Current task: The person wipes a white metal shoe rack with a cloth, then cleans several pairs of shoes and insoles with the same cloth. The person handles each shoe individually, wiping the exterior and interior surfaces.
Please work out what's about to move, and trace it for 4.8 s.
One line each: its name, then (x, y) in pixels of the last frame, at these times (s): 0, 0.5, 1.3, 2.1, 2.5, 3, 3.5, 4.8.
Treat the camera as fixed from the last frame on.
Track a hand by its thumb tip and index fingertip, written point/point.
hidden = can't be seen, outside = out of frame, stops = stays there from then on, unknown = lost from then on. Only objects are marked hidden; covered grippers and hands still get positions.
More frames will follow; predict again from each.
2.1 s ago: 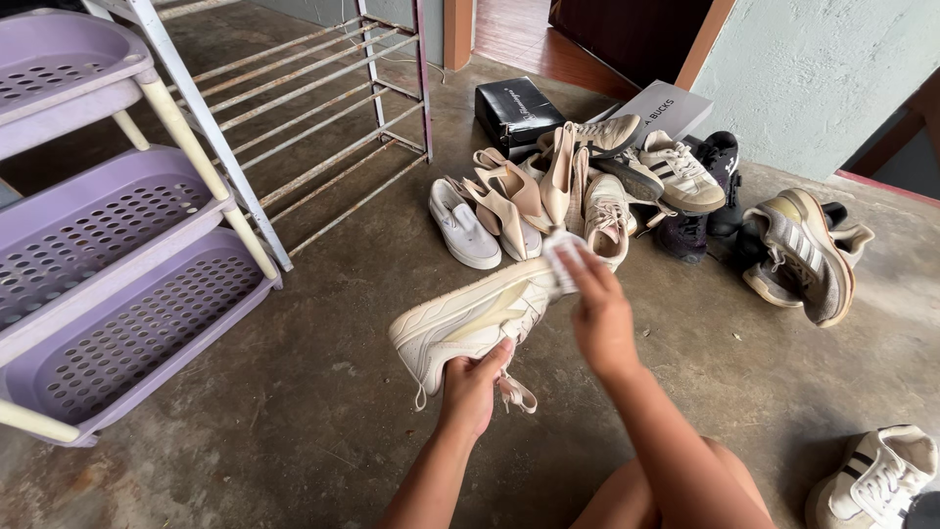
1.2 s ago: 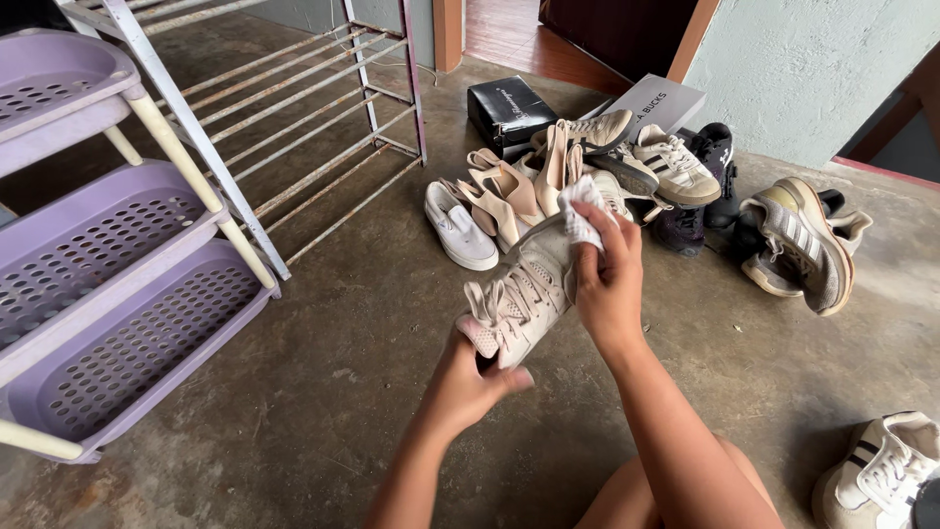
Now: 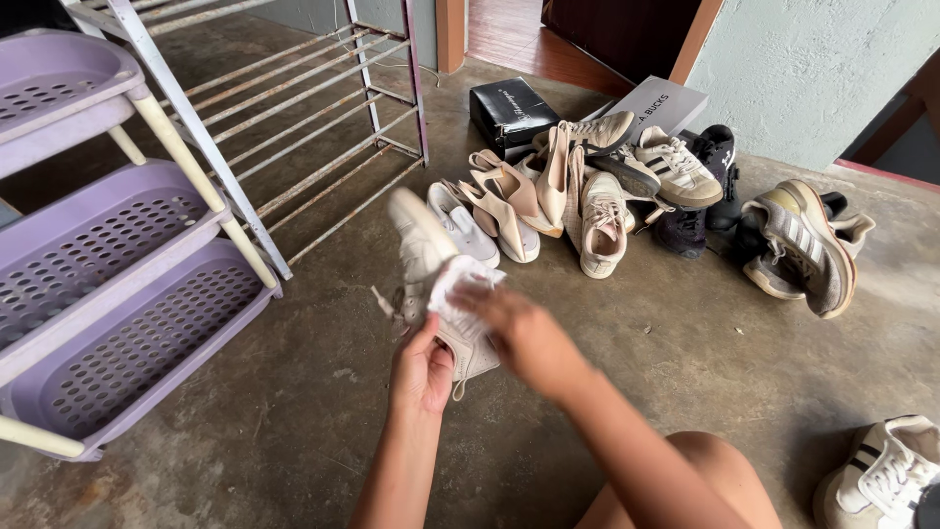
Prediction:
cream sneaker with pink lining: (438, 287) (469, 328) (453, 317) (456, 319) (466, 319) (467, 314) (598, 313) outside
white cloth: (463, 285) (524, 316) (565, 318) (557, 343) (530, 351) (526, 382) (663, 389) hidden
left hand: (429, 313)/(433, 301) (468, 321)/(486, 313) (392, 309)/(404, 295) (370, 329)/(382, 317) (373, 338)/(390, 324) (394, 319)/(408, 301) (616, 386)/(636, 361) (763, 390)/(768, 362)
right hand: (505, 329)/(462, 302) (535, 343)/(522, 306) (579, 342)/(562, 295) (577, 381)/(548, 356) (536, 355)/(525, 340) (540, 389)/(533, 365) (660, 373)/(658, 322) (893, 443)/(924, 453)

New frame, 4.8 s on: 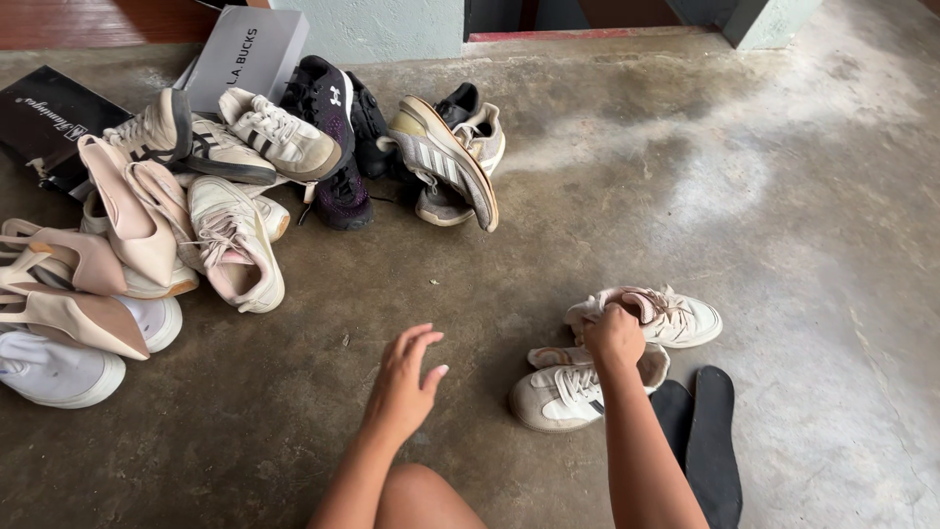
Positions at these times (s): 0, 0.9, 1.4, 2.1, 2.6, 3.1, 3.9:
white cloth: hidden (373, 314) (404, 307) (342, 474) (254, 401) (264, 433) outside
cream sneaker with pink lining: (235, 244) (251, 225) (266, 275) (269, 393) (57, 460) (135, 455) outside
left hand: (444, 368)/(438, 335) (283, 308)/(272, 269) (277, 355)/(272, 334) outside outside outside/(131, 495) outside
right hand: (583, 320)/(607, 312) (374, 320)/(379, 292) (437, 303)/(419, 291) (332, 399)/(335, 355) (232, 446)/(239, 392) (235, 484)/(236, 408) outside

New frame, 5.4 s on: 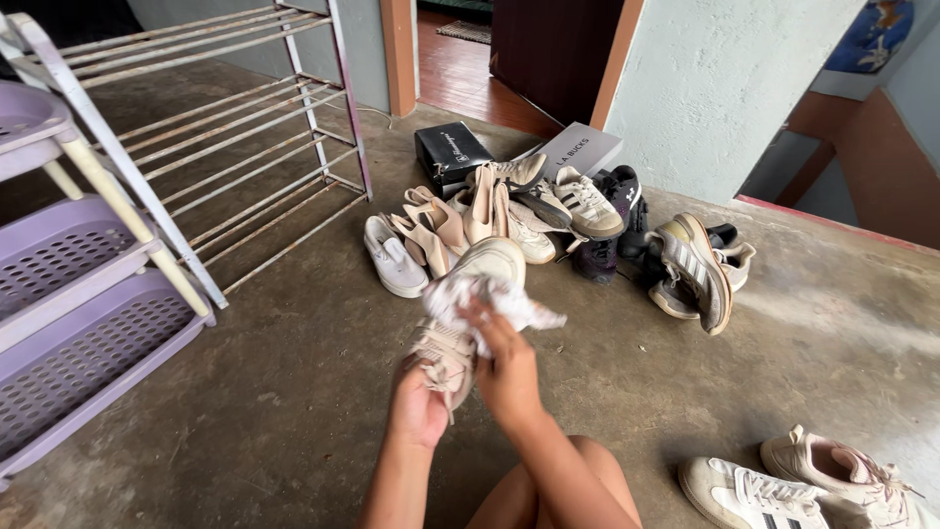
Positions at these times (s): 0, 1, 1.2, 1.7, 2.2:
white cloth: (488, 306) (433, 338) (450, 314) (452, 335) (466, 276)
cream sneaker with pink lining: (467, 316) (455, 313) (451, 316) (456, 301) (444, 321)
left hand: (436, 361)/(443, 336) (416, 359)/(426, 341) (416, 355)/(424, 343) (417, 351)/(425, 333) (413, 363)/(423, 338)
right hand: (492, 355)/(463, 313) (467, 358)/(441, 333) (487, 336)/(468, 295) (478, 346)/(456, 333) (480, 307)/(468, 281)

